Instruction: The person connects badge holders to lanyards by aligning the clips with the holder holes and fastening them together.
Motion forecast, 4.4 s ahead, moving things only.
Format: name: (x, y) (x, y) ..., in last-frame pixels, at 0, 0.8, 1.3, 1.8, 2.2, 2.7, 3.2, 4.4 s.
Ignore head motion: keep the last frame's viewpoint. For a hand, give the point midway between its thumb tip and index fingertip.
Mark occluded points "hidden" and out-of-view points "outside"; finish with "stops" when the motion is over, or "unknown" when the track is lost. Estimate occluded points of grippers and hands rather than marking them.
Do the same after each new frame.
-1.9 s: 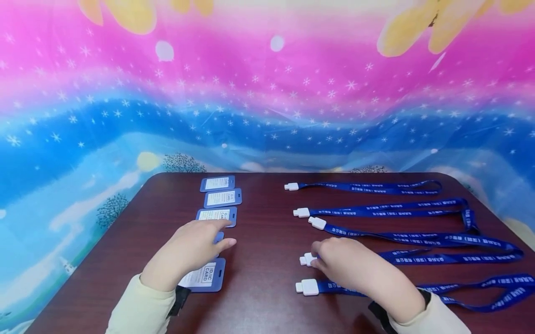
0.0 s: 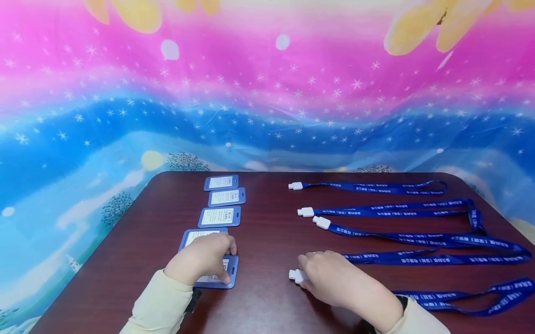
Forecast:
blue lanyard with white clip: (416, 298) (392, 289) (377, 289) (367, 284) (366, 284) (364, 284) (360, 281) (362, 280)
right hand: (306, 281) (280, 273) (263, 267) (255, 268) (255, 269) (252, 261) (250, 261) (248, 263)

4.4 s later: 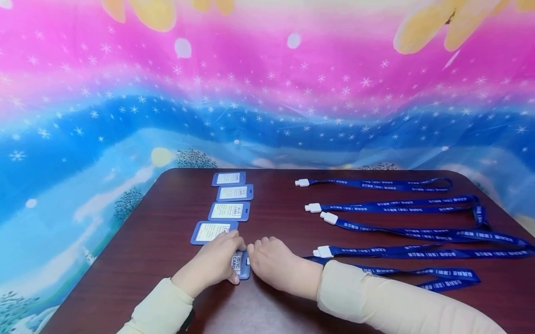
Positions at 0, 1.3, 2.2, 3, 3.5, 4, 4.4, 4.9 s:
blue lanyard with white clip: (373, 271) (368, 274) (359, 274) stops
left hand: (245, 269) (244, 270) (249, 253) (247, 246) (227, 229) (225, 227) (228, 226) (226, 231)
right hand: (259, 257) (261, 269) (344, 233) (329, 232) (332, 241) (330, 243) (325, 244) (330, 255)

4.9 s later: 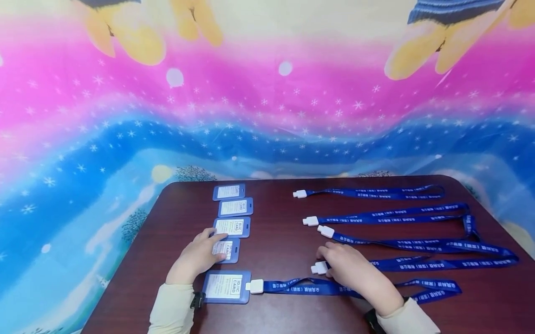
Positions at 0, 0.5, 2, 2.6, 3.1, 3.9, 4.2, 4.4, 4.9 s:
blue lanyard with white clip: (415, 264) (408, 264) (368, 261) (354, 259) (345, 259) (338, 258) stops
right hand: (325, 270) (319, 265) (273, 255) (258, 249) (252, 249) (244, 248) stops

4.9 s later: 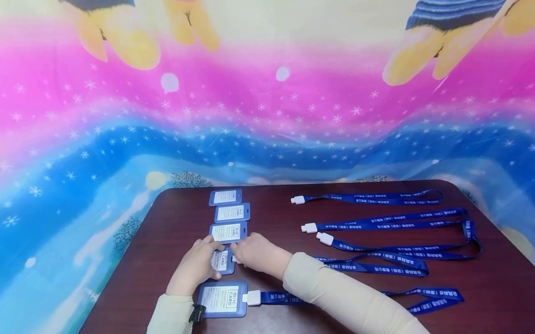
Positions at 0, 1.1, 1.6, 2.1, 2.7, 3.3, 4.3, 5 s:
blue badge holder: (214, 262) (215, 262) (215, 261) (214, 261) (215, 262) (222, 266) (226, 271) (226, 271)
left hand: (224, 266) (226, 265) (226, 265) (226, 265) (226, 264) (234, 269) (250, 259) (243, 246)
right hand: (240, 257) (241, 258) (242, 259) (241, 257) (241, 257) (250, 267) (298, 260) (323, 246)

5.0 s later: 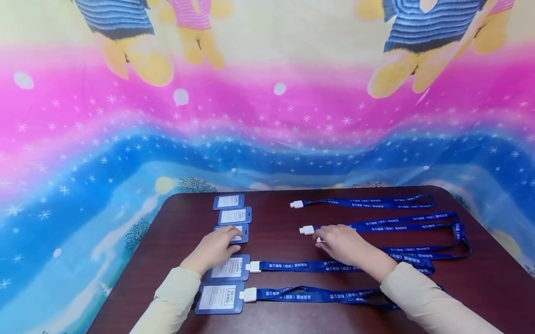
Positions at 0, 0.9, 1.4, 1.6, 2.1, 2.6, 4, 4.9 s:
blue lanyard with white clip: (400, 250) (399, 251) (399, 250) (398, 250) (398, 250) (398, 249) (372, 247) (349, 242)
left hand: (244, 244) (242, 237) (242, 234) (241, 237) (240, 238) (243, 240) stops
right hand: (318, 244) (322, 240) (322, 239) (322, 239) (321, 239) (318, 240) (281, 236) (262, 236)

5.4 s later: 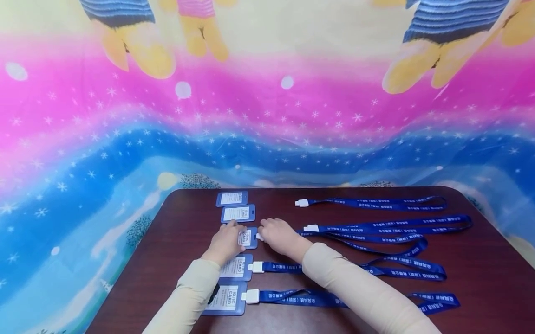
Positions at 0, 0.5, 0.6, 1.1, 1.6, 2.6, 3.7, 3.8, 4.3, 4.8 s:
blue lanyard with white clip: (355, 243) (353, 243) (353, 242) (353, 243) (352, 243) (368, 241) stops
left hand: (248, 240) (248, 240) (247, 240) (248, 240) (247, 241) (245, 233) (246, 219) (245, 217) (245, 211) (251, 215)
right hand: (263, 235) (263, 236) (263, 236) (262, 238) (261, 240) (294, 235) (314, 233) stops

